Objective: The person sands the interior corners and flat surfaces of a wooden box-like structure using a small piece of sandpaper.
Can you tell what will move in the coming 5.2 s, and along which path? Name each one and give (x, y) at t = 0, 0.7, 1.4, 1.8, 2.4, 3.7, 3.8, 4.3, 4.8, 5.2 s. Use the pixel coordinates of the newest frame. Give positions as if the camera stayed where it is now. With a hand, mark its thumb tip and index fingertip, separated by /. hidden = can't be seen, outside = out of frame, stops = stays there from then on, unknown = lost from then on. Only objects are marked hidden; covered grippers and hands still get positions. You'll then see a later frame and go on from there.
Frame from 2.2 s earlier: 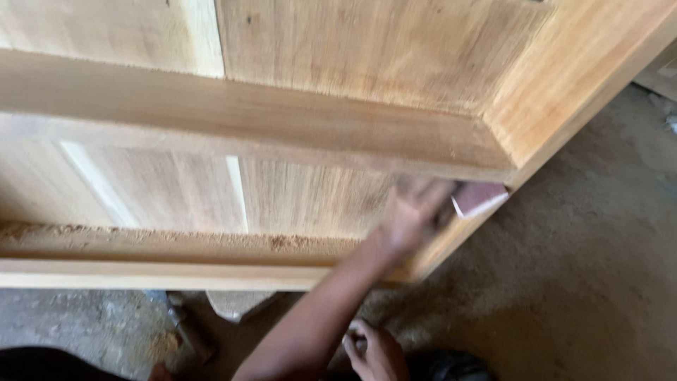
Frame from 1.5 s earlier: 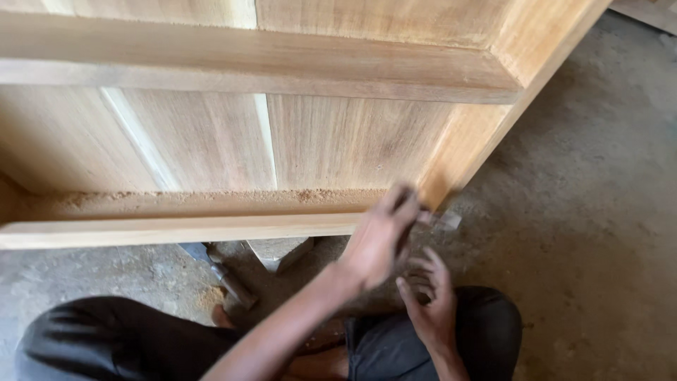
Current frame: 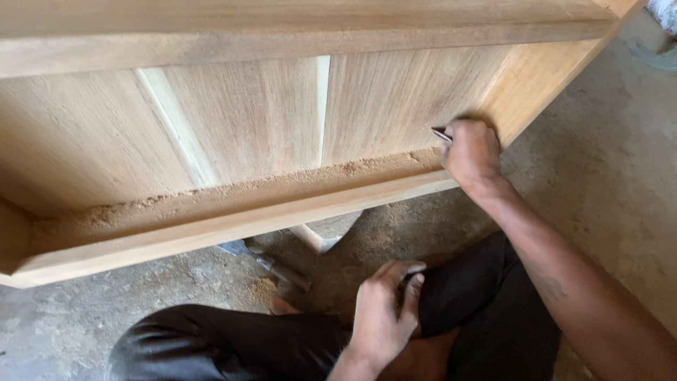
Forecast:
folded maroon sandpaper: (443, 135) (438, 143) (445, 131) (502, 146) (507, 230) (451, 234) (452, 233) (443, 237) (444, 241) (448, 242)
left hand: (418, 273)/(425, 260) (421, 278)/(422, 267) (420, 283)/(422, 273) (419, 271)/(417, 255) (486, 161)/(443, 140) (462, 246)/(462, 241) (462, 247)/(459, 245) (447, 240)/(457, 242) (442, 241)/(449, 242) (434, 243)/(446, 255)
right hand: (463, 127)/(455, 129) (438, 145)/(440, 139) (446, 136)/(447, 144) (491, 149)/(499, 142) (506, 232)/(511, 224) (476, 253)/(478, 231) (473, 251)/(473, 237) (462, 252)/(467, 254) (457, 261)/(463, 263) (459, 261)/(465, 263)

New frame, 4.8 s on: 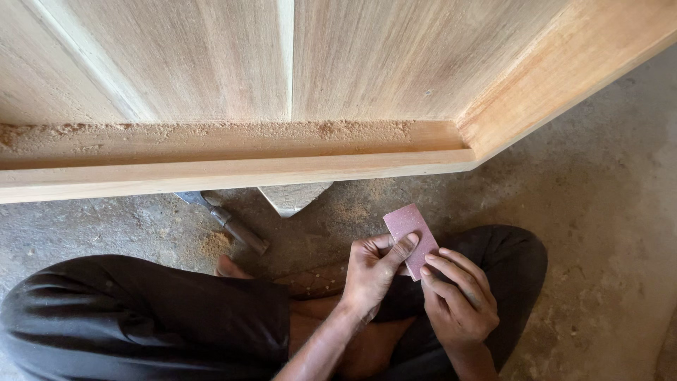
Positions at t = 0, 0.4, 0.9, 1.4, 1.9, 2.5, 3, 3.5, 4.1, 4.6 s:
folded maroon sandpaper: (413, 239) (418, 242) (424, 236) (431, 244) (417, 208) (440, 111) (462, 181) (466, 139) (448, 118) (447, 106)
left hand: (411, 239)/(420, 241) (402, 238)/(414, 255) (408, 238)/(392, 212) (408, 244)/(396, 220) (435, 228)/(438, 213) (460, 123)/(436, 111) (478, 200)/(464, 187) (473, 155)/(464, 147) (461, 137)/(448, 134) (458, 130)/(438, 123)
right hand: (421, 266)/(426, 271) (424, 267)/(429, 272) (448, 254)/(444, 234) (434, 259)/(439, 250) (498, 238)/(479, 226) (451, 232)/(446, 222) (483, 212)/(491, 187) (543, 181)/(555, 162) (487, 181)/(489, 167) (459, 181)/(483, 126)

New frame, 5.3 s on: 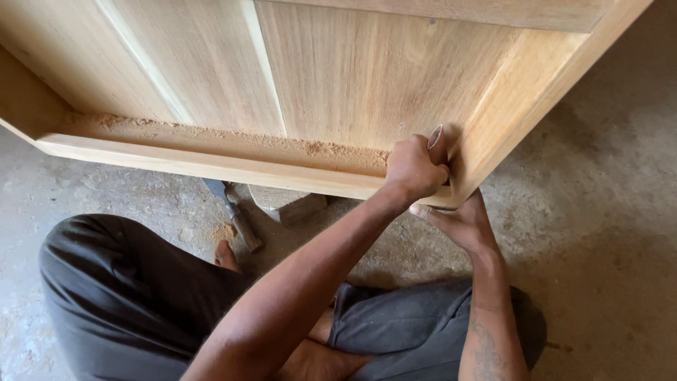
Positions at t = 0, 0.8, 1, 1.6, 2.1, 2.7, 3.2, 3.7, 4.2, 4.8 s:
folded maroon sandpaper: (438, 145) (449, 135) (443, 135) (446, 138) (443, 137) (442, 135) (441, 134) (437, 130) (445, 136) (378, 148)
left hand: (443, 171)/(431, 157) (443, 155)/(443, 144) (444, 158)/(436, 149) (448, 161)/(442, 145) (447, 160)/(439, 154) (443, 165)/(436, 149) (445, 160)/(433, 147) (446, 160)/(433, 147) (452, 164)/(450, 140) (370, 157)/(376, 163)
right hand: (413, 213)/(446, 157) (415, 200)/(440, 151) (414, 203)/(437, 153) (419, 203)/(446, 147) (414, 208)/(440, 156) (415, 209)/(430, 171) (416, 206)/(440, 155) (416, 205)/(434, 160) (416, 209)/(429, 170) (407, 241)/(459, 204)

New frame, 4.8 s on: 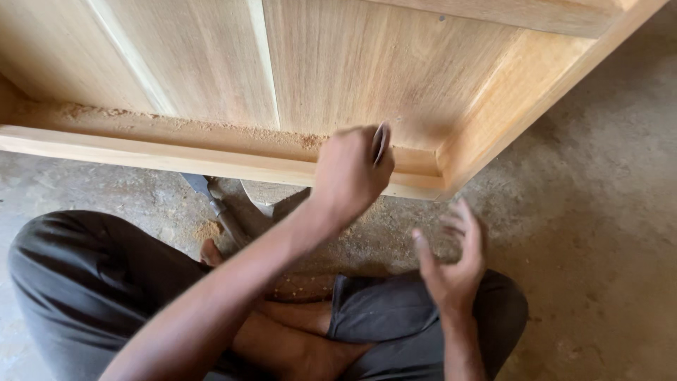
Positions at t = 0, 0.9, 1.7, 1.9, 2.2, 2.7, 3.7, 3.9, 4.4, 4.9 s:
folded maroon sandpaper: (380, 144) (429, 122) (422, 145) (420, 145) (419, 139) (432, 140) (418, 68) (409, 67) (433, 73) (437, 87)
left hand: (373, 154)/(378, 159) (286, 248)/(297, 207) (268, 303)/(284, 268) (306, 316)/(307, 290) (338, 327)/(316, 325) (295, 327)/(299, 315) (398, 195)/(396, 138) (393, 202)/(396, 147) (401, 205)/(420, 151) (395, 188)/(378, 187)
right hand: (411, 236)/(459, 198) (428, 121)/(432, 117) (423, 144)/(423, 144) (426, 141)/(422, 157) (435, 145)/(434, 141) (431, 146)/(435, 113) (410, 73)/(420, 58) (421, 81)/(415, 47) (432, 76)/(458, 22) (445, 78)/(431, 75)

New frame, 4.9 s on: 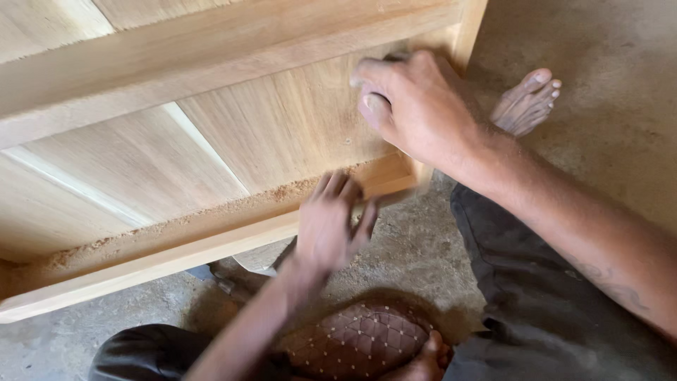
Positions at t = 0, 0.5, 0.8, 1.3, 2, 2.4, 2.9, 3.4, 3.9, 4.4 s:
folded maroon sandpaper: (368, 97) (364, 102) (370, 114) (373, 127) (376, 140) (378, 134) (384, 134) (384, 141) (389, 131) (390, 135)
left hand: (373, 197)/(360, 199) (380, 327)/(385, 319) (391, 330)/(387, 321) (391, 158)/(377, 142) (389, 158)/(379, 155) (387, 149)/(381, 143) (387, 153)/(383, 144) (388, 159)/(391, 154) (392, 157)/(393, 149) (397, 160)/(393, 153)
right hand: (371, 88)/(358, 89) (362, 108)/(361, 101) (376, 112)/(388, 129) (379, 142)/(382, 148) (436, 169)/(443, 164) (416, 200)/(415, 178) (412, 200)/(422, 188) (415, 201)/(417, 181) (419, 195)/(419, 173) (419, 197)/(412, 153)

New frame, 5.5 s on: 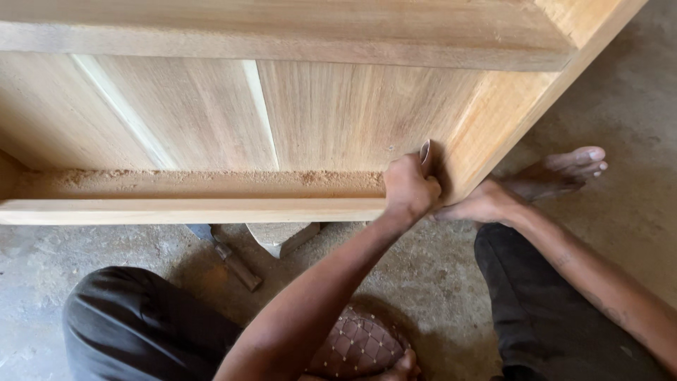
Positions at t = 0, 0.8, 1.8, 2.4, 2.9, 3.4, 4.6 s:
folded maroon sandpaper: (426, 156) (413, 155) (420, 158) (414, 153) (431, 155) (427, 153) (388, 194)
left hand: (427, 182)/(424, 171) (432, 171)/(429, 162) (429, 178)/(427, 170) (428, 177)/(421, 172) (435, 178)/(428, 170) (437, 174)/(427, 162) (390, 208)/(387, 204)
right hand: (438, 218)/(438, 177) (436, 223)/(447, 201) (436, 220)/(439, 179) (438, 215)/(448, 190) (437, 221)/(440, 178) (435, 219)/(436, 171) (430, 194)/(418, 178)

